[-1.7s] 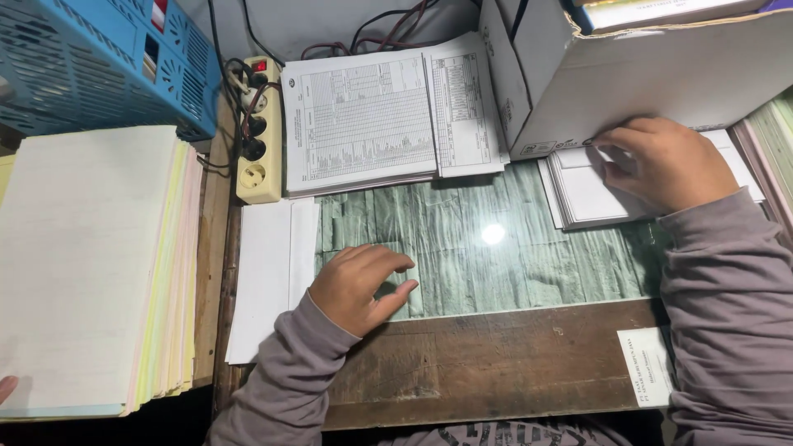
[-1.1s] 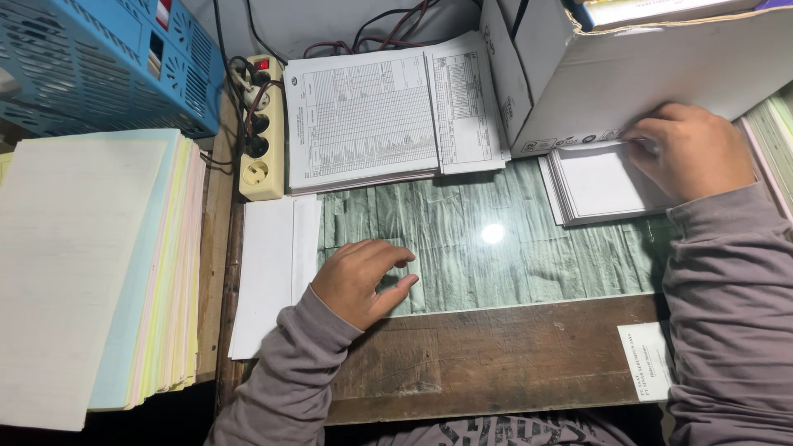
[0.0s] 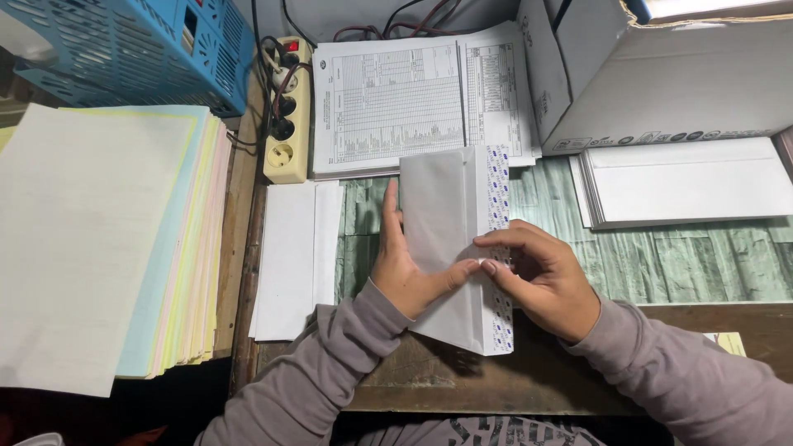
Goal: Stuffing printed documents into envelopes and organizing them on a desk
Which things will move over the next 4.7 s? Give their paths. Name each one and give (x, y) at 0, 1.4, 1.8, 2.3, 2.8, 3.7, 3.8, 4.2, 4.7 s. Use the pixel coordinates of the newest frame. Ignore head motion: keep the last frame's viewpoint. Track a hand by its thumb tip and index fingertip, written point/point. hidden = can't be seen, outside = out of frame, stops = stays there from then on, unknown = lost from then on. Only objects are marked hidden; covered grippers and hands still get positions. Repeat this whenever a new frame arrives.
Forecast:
white envelope: (454, 248) (396, 218) (426, 252) (425, 250) (401, 225) (354, 226) (313, 210) (302, 258) (295, 261)
printed white slip: hidden (523, 173) (510, 77) (490, 93) (501, 90) stops
left hand: (481, 267)/(391, 181) (420, 238)/(336, 171) (442, 261)/(394, 183) (439, 260)/(394, 183) (416, 230)/(343, 157) (382, 237)/(323, 187) (352, 235)/(285, 190) (328, 264)/(293, 255) (411, 262)/(398, 242)
right hand: (482, 262)/(476, 239) (556, 191)/(566, 177) (542, 124)/(526, 76) (472, 140)/(454, 104) (473, 128)/(460, 125) (454, 179)/(418, 195) (440, 193)/(416, 209) (424, 207)/(411, 213) (417, 222)/(411, 219)

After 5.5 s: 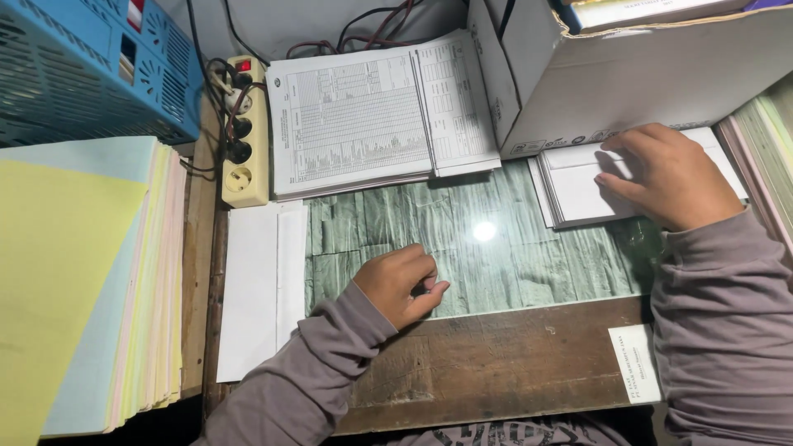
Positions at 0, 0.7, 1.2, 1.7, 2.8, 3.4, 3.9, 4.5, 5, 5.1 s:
white envelope: (638, 176) (640, 178) (631, 187) (496, 236) (419, 290) (428, 282) (434, 277) (428, 266) (392, 253) (383, 253)
printed white slip: hidden hidden hidden hidden hidden hidden hidden (460, 237) (448, 242) (441, 245)
left hand: (443, 283)/(425, 288) (441, 284)/(425, 287) (439, 283)/(423, 287) (438, 283)/(431, 234) (448, 271)/(348, 188) (440, 281)/(357, 189) (450, 283)/(362, 189) (448, 271)/(369, 189) (420, 250)/(351, 183) (413, 246)/(348, 182)
right hand: (600, 181)/(608, 147) (606, 158)/(612, 139) (640, 146)/(640, 129) (552, 212)/(557, 168) (456, 278)/(434, 260) (458, 271)/(452, 238) (444, 262)/(443, 237) (452, 258)/(456, 259) (464, 248)/(470, 208) (463, 266)/(469, 193)

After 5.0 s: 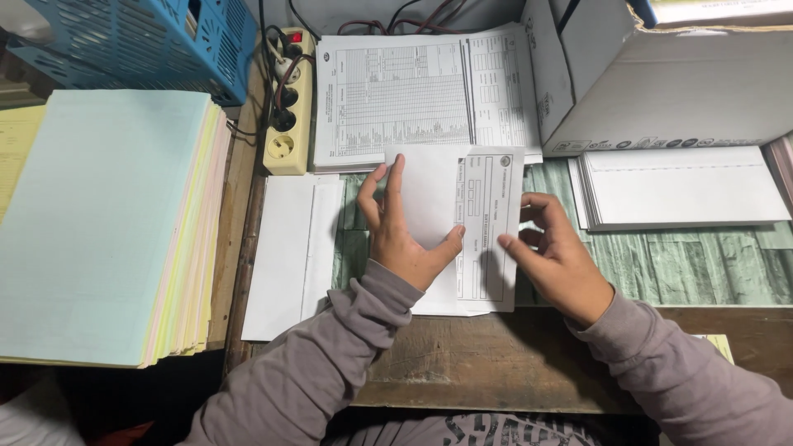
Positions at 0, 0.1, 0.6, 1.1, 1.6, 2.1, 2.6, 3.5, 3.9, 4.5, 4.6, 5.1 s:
white envelope: (440, 229) (432, 228) (400, 226) (413, 242) (414, 235) (392, 208) (397, 212) (300, 258) (289, 257) stops
white envelope: (684, 186) (684, 186) (684, 186) (684, 186) (684, 186) (684, 186) (684, 186) (684, 186) (684, 186) (686, 184) (688, 185) (647, 196)
printed white slip: (487, 229) (479, 233) (523, 90) (499, 93) (502, 87) (502, 94) stops
left hand: (460, 233)/(402, 158) (452, 229)/(398, 158) (425, 221)/(382, 165) (430, 237)/(400, 172) (429, 229)/(396, 164) (433, 202)/(371, 187) (435, 231)/(389, 176) (332, 266)/(290, 220) (467, 287)/(477, 237) (480, 266)/(487, 230) stops
right hand: (504, 237)/(514, 198) (500, 254)/(515, 184) (561, 120)/(545, 99) (477, 152)/(458, 121) (458, 148)/(470, 133) (471, 149)/(441, 195) (444, 198)/(416, 194) (422, 218)/(412, 220) (532, 223)/(528, 210) (632, 188)/(625, 172) (635, 191)/(630, 166) (677, 166)/(681, 160)

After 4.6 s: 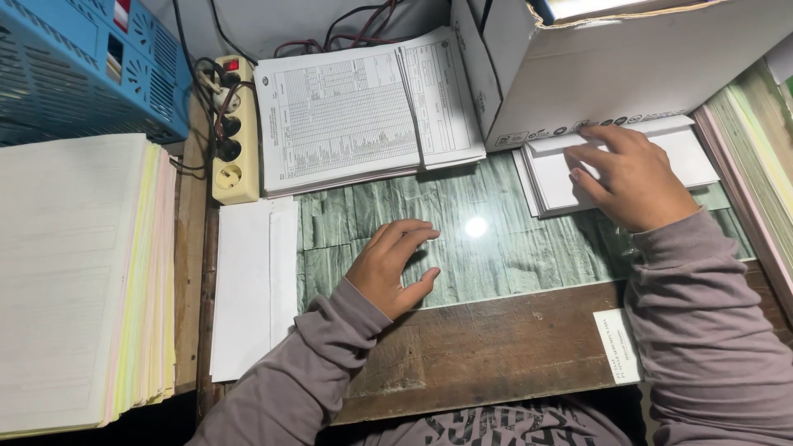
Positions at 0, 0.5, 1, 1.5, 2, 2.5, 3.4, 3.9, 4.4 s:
white envelope: (619, 164) (574, 182) (468, 220) (433, 246) (432, 246) (428, 241) (352, 226) (361, 224) (345, 211)
printed white slip: hidden hidden hidden hidden hidden (461, 210) (470, 107) (431, 92) (438, 94)
left hand: (436, 269)/(437, 234) (434, 271)/(435, 236) (419, 253)/(401, 202) (452, 285)/(370, 192) (450, 291)/(373, 188) (447, 285)/(362, 186) (377, 236)/(306, 184) (380, 237)/(311, 182) (368, 227)/(288, 172)
right hand: (576, 175)/(568, 151) (599, 150)/(600, 144) (512, 226)/(517, 168) (462, 275)/(453, 251) (462, 287)/(447, 282) (445, 261)/(443, 242) (508, 146)/(487, 127) (468, 128)/(429, 85) (404, 134)/(396, 123)

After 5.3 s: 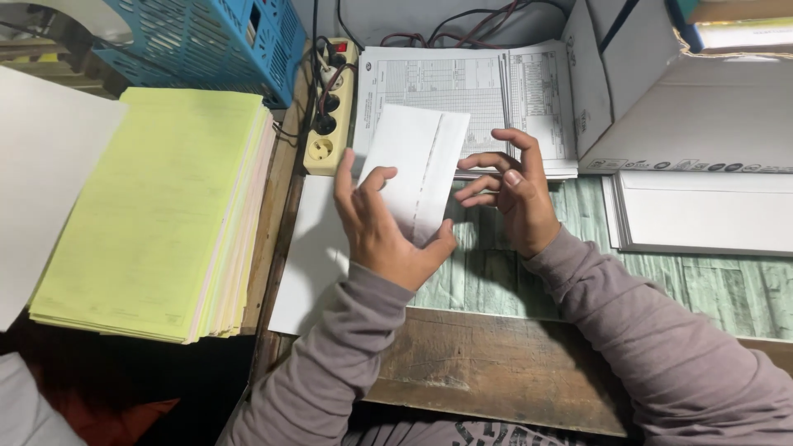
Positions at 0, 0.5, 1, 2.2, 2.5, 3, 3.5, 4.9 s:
white envelope: (409, 183) (329, 258) (318, 259) stops
white envelope: (719, 211) (719, 211) (719, 211) (739, 220) (672, 207) (527, 278) (510, 255) (524, 225)
pink slip: hidden hidden hidden hidden hidden hidden (536, 252) (537, 272)
left hand: (446, 225)/(392, 173) (356, 278)/(327, 259) (438, 316)/(425, 252) (510, 295)/(524, 272) (528, 304)/(525, 243) (531, 321)/(487, 206) (515, 298)/(446, 190) (511, 280)/(437, 187)
right hand: (509, 173)/(498, 131) (455, 203)/(440, 183) (484, 271)/(479, 252) (706, 212)/(716, 183) (720, 229)/(749, 218) (544, 328)/(551, 281) (568, 290)/(547, 269) (550, 268)/(558, 274)

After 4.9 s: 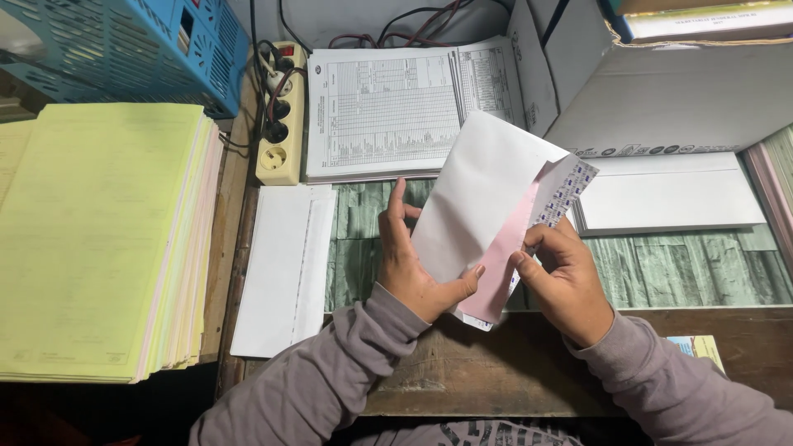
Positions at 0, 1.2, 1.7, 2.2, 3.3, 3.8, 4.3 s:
white envelope: (486, 213) (426, 225) (423, 241) (418, 236) (389, 206) (382, 216) (279, 261)
pink slip: (502, 258) (505, 215) (507, 193) (475, 108) (494, 103) stops
left hand: (477, 268)/(396, 182) (382, 204)/(382, 200) (399, 218)/(357, 175) (392, 214)/(356, 171) (376, 193)/(334, 170) (434, 242)/(358, 155) (329, 271)/(275, 206)
right hand: (515, 253)/(523, 258) (536, 241)/(536, 249) (536, 204)/(517, 191) (506, 121)/(500, 91) (456, 149)/(431, 187) (442, 235)/(409, 209) (450, 266)/(422, 257)

